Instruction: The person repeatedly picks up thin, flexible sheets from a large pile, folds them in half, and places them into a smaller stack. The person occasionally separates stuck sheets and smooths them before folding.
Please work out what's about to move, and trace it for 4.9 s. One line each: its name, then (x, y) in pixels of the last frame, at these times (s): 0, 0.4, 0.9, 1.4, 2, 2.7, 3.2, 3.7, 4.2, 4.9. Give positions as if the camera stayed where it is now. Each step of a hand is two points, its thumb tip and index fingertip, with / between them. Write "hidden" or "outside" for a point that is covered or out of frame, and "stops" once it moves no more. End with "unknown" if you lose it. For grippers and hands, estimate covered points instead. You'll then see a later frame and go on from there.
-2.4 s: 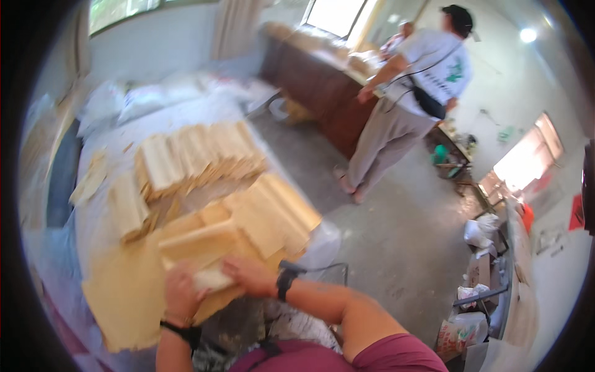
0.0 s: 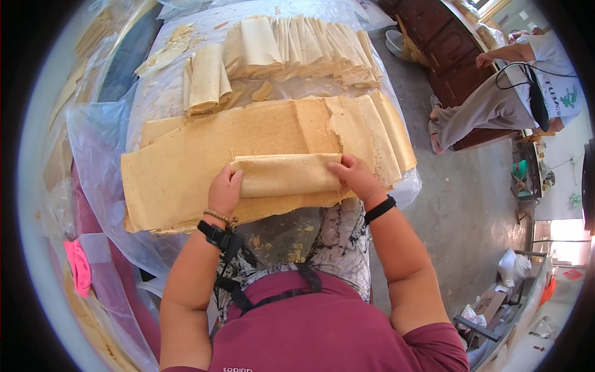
thin tan sheet: (286, 175) (280, 173) (294, 170) (274, 188) (199, 77) (206, 62) (200, 64) stops
left hand: (240, 171)/(239, 170) (245, 167)/(237, 169) (252, 171)/(250, 165) (239, 207)/(246, 194) (193, 102)/(195, 96) (202, 105)/(205, 82) (272, 262)/(275, 256) (260, 254)/(261, 245) (265, 249)/(269, 241) (265, 244)/(271, 237)
right hand: (329, 164)/(326, 163) (292, 181)/(298, 155) (302, 212)/(299, 195) (313, 194)/(303, 190) (321, 210)/(317, 210) (331, 221)/(328, 220) outside/(485, 371) unknown

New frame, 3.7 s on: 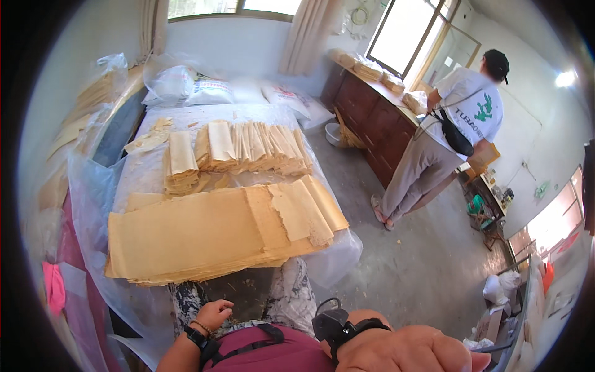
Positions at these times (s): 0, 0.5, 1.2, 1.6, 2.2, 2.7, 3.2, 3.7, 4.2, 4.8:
thin tan sheet: (186, 232) (186, 232) (186, 232) (186, 232) (186, 239) (176, 240) (171, 225) (190, 223) (187, 223) (185, 222)
thin tan sheet: hidden hidden hidden hidden hidden hidden hidden hidden (142, 247) (123, 239)
left hand: (229, 312)/(230, 306) (233, 307)/(237, 302) (233, 303)/(238, 299) (236, 303)/(240, 303) (120, 266)/(113, 267) (110, 254)/(109, 254) (159, 266)/(157, 257) (166, 254)/(155, 242) (125, 245)/(123, 240) (103, 254)/(104, 254)
right hand: outside outside outside (310, 266)/(307, 280) (276, 268)/(272, 269) (237, 263)/(234, 264) (154, 242)/(158, 243) (165, 245)/(172, 246) (170, 250)/(170, 253) (181, 224)/(182, 223)

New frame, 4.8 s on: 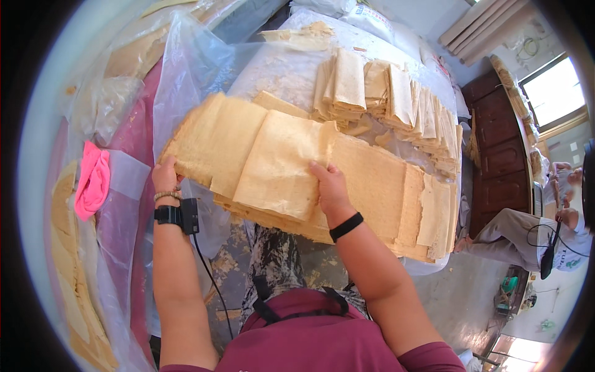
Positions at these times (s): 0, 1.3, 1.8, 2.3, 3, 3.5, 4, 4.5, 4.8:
thin tan sheet: (321, 166) (392, 191) (448, 200) (469, 209) (475, 224) (509, 268) (471, 186) (346, 200) (340, 194)
thin tan sheet: (214, 144) (309, 173) stops
left hand: (175, 156)/(175, 153) (288, 163)/(289, 162) (287, 161)/(288, 157) (288, 163)/(288, 158) (359, 219)/(368, 196) (357, 217)/(366, 195) (360, 242)/(357, 212) (276, 198)/(277, 197) (238, 168)/(244, 170)
right hand: (311, 163)/(309, 158) (463, 177)/(458, 173) (540, 198)/(532, 192) (560, 226)/(555, 220) (562, 253)/(557, 250) unknown

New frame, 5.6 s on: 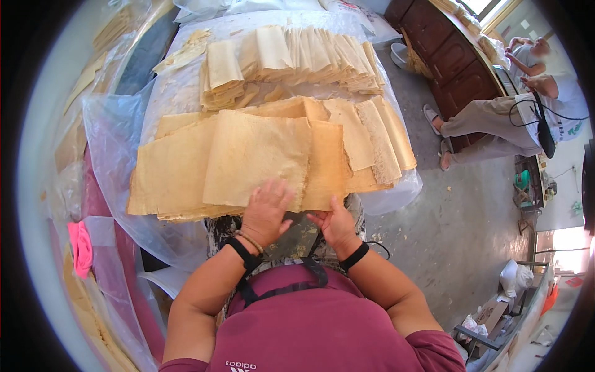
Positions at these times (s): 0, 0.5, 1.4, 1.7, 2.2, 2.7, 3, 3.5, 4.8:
thin tan sheet: (265, 161) (230, 167) (224, 162) (238, 166) (246, 173) (238, 173) (239, 144) (233, 50) (233, 50)
thin tan sheet: (177, 172) (177, 172) (177, 172) (177, 172) (177, 172) (177, 172) (177, 172) (177, 172) (190, 159)
left hand: (285, 210)/(292, 190) (217, 212)/(222, 204) (194, 182)/(179, 171) (214, 205)/(212, 190) (205, 178)/(203, 185) (207, 166)/(196, 159) (210, 152)/(204, 157) (255, 130)/(253, 125) (193, 200)/(188, 194)
right hand: (334, 195)/(320, 191) (266, 173)/(258, 167) (255, 183)/(238, 166) (277, 176)/(270, 169) (275, 151)/(282, 151) (243, 187)/(236, 163) (293, 180)/(291, 156) (352, 204)/(347, 199) (210, 159)/(204, 169)

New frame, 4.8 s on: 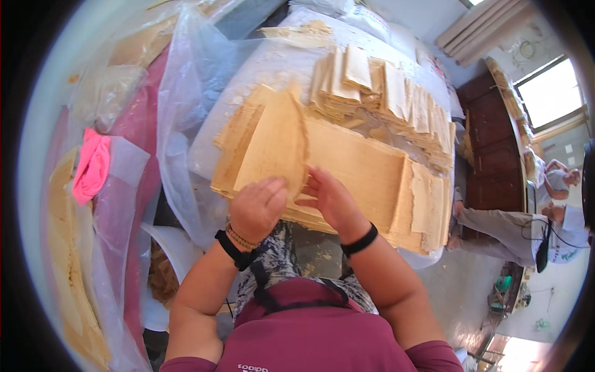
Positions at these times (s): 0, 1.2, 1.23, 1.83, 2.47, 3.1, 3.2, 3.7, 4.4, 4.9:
thin tan sheet: (284, 149) (342, 175) (343, 175) (343, 176) (353, 166) (424, 176) (426, 171) (372, 162) (362, 173) (393, 198)
left hand: (282, 197)/(284, 190) (282, 161)/(281, 165) (282, 162)/(281, 166) (284, 183)/(297, 175) (297, 177)/(313, 163) (291, 178)/(312, 163) (289, 177)/(310, 162) (357, 214)/(362, 209) (348, 178)/(350, 183) (392, 244)/(391, 236)
right hand: (319, 167)/(301, 171) (305, 224)/(321, 188) (302, 223)/(319, 187) (289, 208)/(306, 179) (370, 169)/(360, 167) (465, 193)/(457, 184) (464, 193)/(457, 184) (347, 191)/(345, 185) (386, 232)/(374, 225) (411, 221)/(403, 220)

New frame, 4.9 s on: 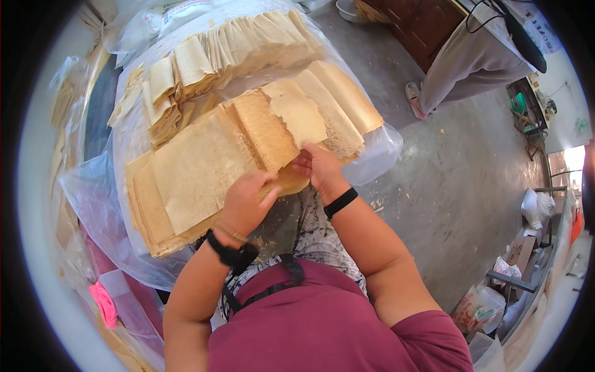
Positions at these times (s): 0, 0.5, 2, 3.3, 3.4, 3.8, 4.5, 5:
thin tan sheet: (206, 167) (207, 162) (192, 162) (194, 171) stops
left hand: (279, 190)/(273, 183) (242, 146)/(246, 151) (214, 178)/(204, 179) (290, 159)/(291, 136) (290, 157)/(292, 134) unknown
right hand: (306, 139)/(300, 144) (309, 146)/(304, 153) (312, 135)/(314, 140) (304, 116)/(308, 121) (307, 115)/(308, 121) (317, 123)/(316, 126) (316, 129)/(317, 132) (329, 124)/(327, 124)

